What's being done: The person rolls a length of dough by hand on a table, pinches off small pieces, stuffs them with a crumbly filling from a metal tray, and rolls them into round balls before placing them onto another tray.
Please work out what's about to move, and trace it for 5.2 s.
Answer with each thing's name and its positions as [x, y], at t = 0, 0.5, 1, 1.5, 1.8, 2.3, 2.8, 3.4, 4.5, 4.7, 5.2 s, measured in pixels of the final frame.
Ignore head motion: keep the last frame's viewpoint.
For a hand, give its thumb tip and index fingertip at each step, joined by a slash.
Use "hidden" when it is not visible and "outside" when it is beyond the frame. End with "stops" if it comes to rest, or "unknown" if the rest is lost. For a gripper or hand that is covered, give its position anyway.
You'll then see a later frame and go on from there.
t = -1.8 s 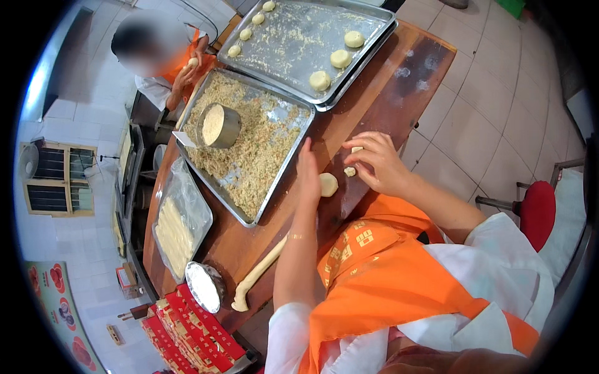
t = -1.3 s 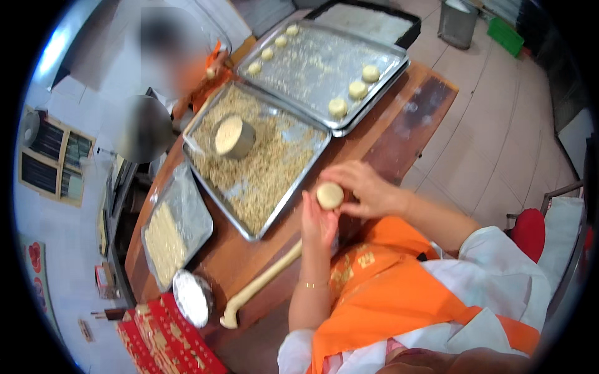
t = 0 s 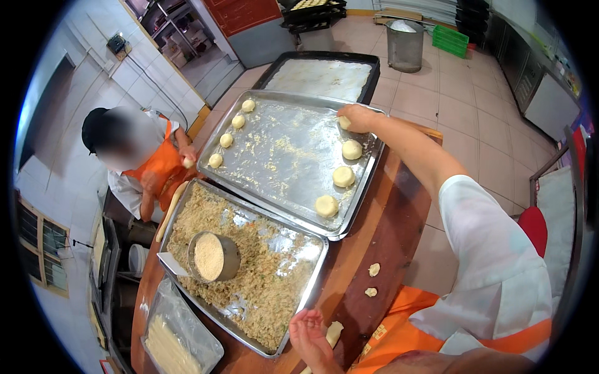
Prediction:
round filled dough ball: [344, 122] [354, 126] [358, 143] stops
long dough rope: [320, 352] [320, 352] [320, 352] outside outside outside stops
pale dough piece: hidden hidden hidden hidden hidden [336, 334] [346, 325] [344, 333] [353, 326] stops
left hand: [297, 324]/[302, 316] [295, 321]/[298, 315] [293, 341]/[292, 335] [337, 340]/[325, 338] [333, 337]/[328, 335] [331, 328]/[324, 326] [343, 331]/[335, 322] [335, 330]/[335, 324] [347, 292]/[327, 276] [351, 295]/[330, 281] [347, 333]/[342, 326]
right hand: [349, 127]/[338, 116] [361, 133]/[346, 122] [347, 149]/[344, 150] [337, 335]/[322, 333] [340, 336]/[336, 329] [334, 338]/[341, 336] [349, 329]/[343, 318] [351, 330]/[346, 331] [378, 267]/[372, 265] [380, 263]/[375, 262] [385, 275]/[381, 274]

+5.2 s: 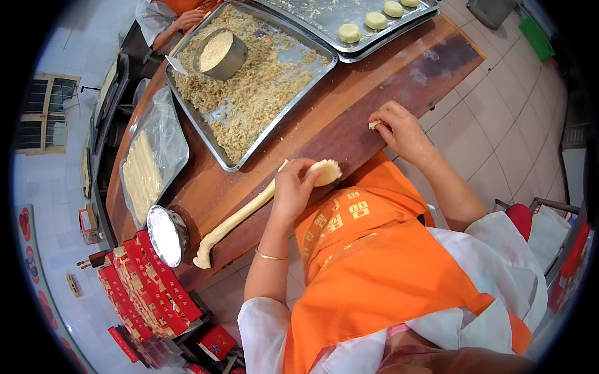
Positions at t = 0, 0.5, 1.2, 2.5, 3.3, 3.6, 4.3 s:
pale dough piece: [325, 172] [331, 169] [330, 161] [329, 169] [262, 182] [268, 179] [258, 166]
left hand: [316, 175]/[315, 164] [320, 163]/[313, 161] [323, 122]/[313, 107] [319, 171]/[313, 169] [251, 180]/[254, 166] [257, 175]/[261, 164] [245, 163]/[250, 152]
right hand: [381, 125]/[376, 120] [379, 125]/[373, 120] [357, 127]/[345, 119] [375, 122]/[361, 121] [263, 121]/[242, 97] [264, 116]/[264, 103] [248, 74]/[256, 85]

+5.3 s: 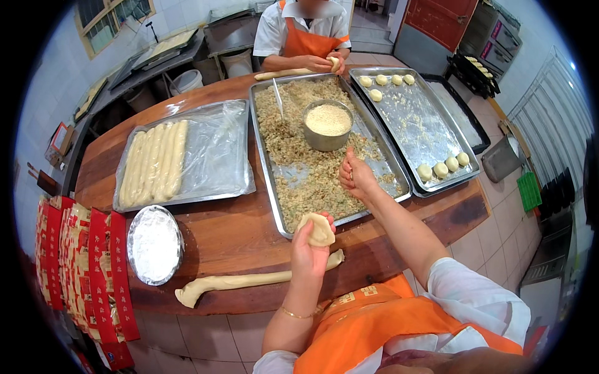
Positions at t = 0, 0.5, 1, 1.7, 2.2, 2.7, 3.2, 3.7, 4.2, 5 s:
pale dough piece: [317, 229] [324, 196] [322, 186] [315, 190] [321, 192] [324, 199] [325, 200] [327, 197] [320, 204] [323, 196]
left hand: [308, 221]/[315, 213] [310, 188]/[318, 183] [314, 178]/[322, 175] [290, 175]/[315, 167] [296, 173]/[310, 172] [303, 177]/[316, 184] [308, 184]/[321, 181] [308, 183]/[326, 182] [307, 188]/[317, 190] [304, 182]/[318, 178]
right hand: [351, 147]/[348, 168] [334, 177]/[331, 163] [332, 188]/[327, 174] [324, 192]/[321, 180] [327, 175]/[327, 152] [324, 197]/[317, 183] [325, 198]/[314, 177] [330, 195]/[317, 172] [325, 203]/[308, 185] [324, 199]/[311, 177]

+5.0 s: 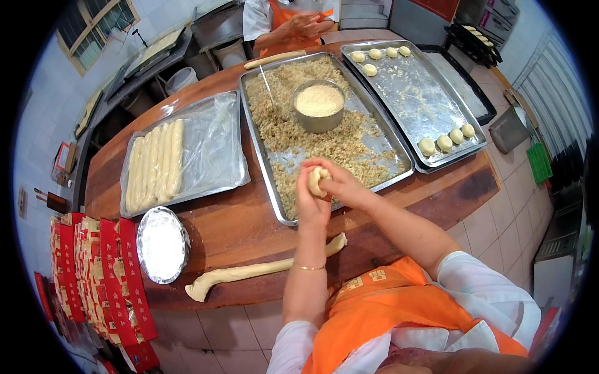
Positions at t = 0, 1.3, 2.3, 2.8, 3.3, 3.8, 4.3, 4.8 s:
pale dough piece: [319, 180] [356, 204] [381, 235] [381, 239] [378, 241] [378, 246] [382, 250] [385, 245]
left hand: [298, 167]/[313, 162] [333, 193]/[350, 178] [355, 233]/[361, 209] [360, 234]/[364, 203] [363, 244]/[369, 214] [363, 244]/[365, 212] [392, 251]/[376, 213] [387, 254]/[374, 211]
right hand: [320, 183]/[305, 162] [351, 204]/[328, 196] [372, 245]/[340, 236] [386, 243]/[354, 233] [398, 239]/[352, 229] [402, 242]/[352, 237] [393, 248]/[350, 243] [402, 233]/[355, 241]

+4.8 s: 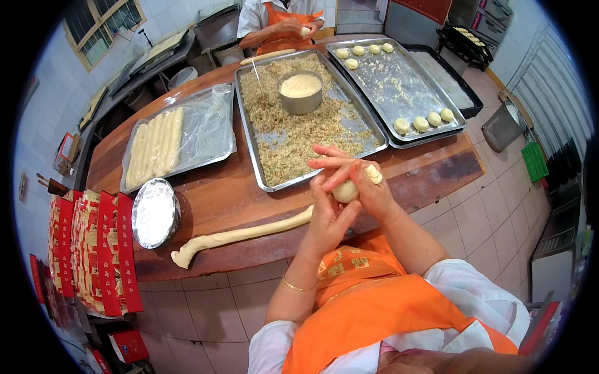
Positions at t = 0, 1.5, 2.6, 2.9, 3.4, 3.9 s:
pale dough piece: [345, 190] [323, 187] [330, 197] [339, 199] [364, 209] [361, 209]
small dough scrap: hidden [348, 176] hidden hidden hidden [392, 178]
left hand: [347, 197]/[339, 167] [305, 184]/[323, 173] [310, 184]/[331, 186] [323, 178]/[342, 184] [358, 186]/[369, 194] [370, 218]/[366, 197]
right hand: [355, 169]/[317, 185] [342, 184]/[345, 176] [347, 195]/[353, 192] [351, 203]/[349, 198] [379, 208]/[370, 202] [386, 183]/[386, 177]

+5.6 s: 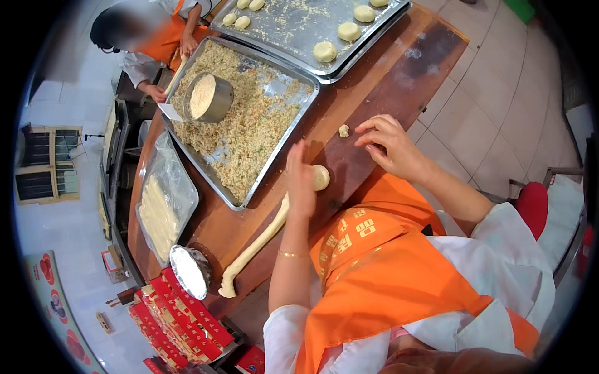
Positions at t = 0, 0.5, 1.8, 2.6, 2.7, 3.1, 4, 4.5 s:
long dough rope: [256, 245] [256, 245] [256, 245] [256, 245] [256, 245] [249, 253] stops
pale dough piece: [318, 178] [308, 170] [300, 43] [295, 43] stops
pale dough piece: hidden hidden hidden hidden hidden hidden [296, 197] [317, 199]
left hand: [322, 165]/[308, 144] [276, 170]/[302, 151] [270, 175]/[276, 167] [267, 198]/[269, 191] [268, 207]/[265, 197] [294, 226]/[280, 215] [292, 211]/[285, 205] [313, 201]/[308, 192]
right hand: [371, 150]/[364, 147] [320, 183]/[293, 157] [304, 50]/[291, 39] [294, 28]/[289, 24] [297, 54]/[291, 53] [292, 209]/[281, 203] [294, 200]/[299, 202] [321, 187]/[313, 176]

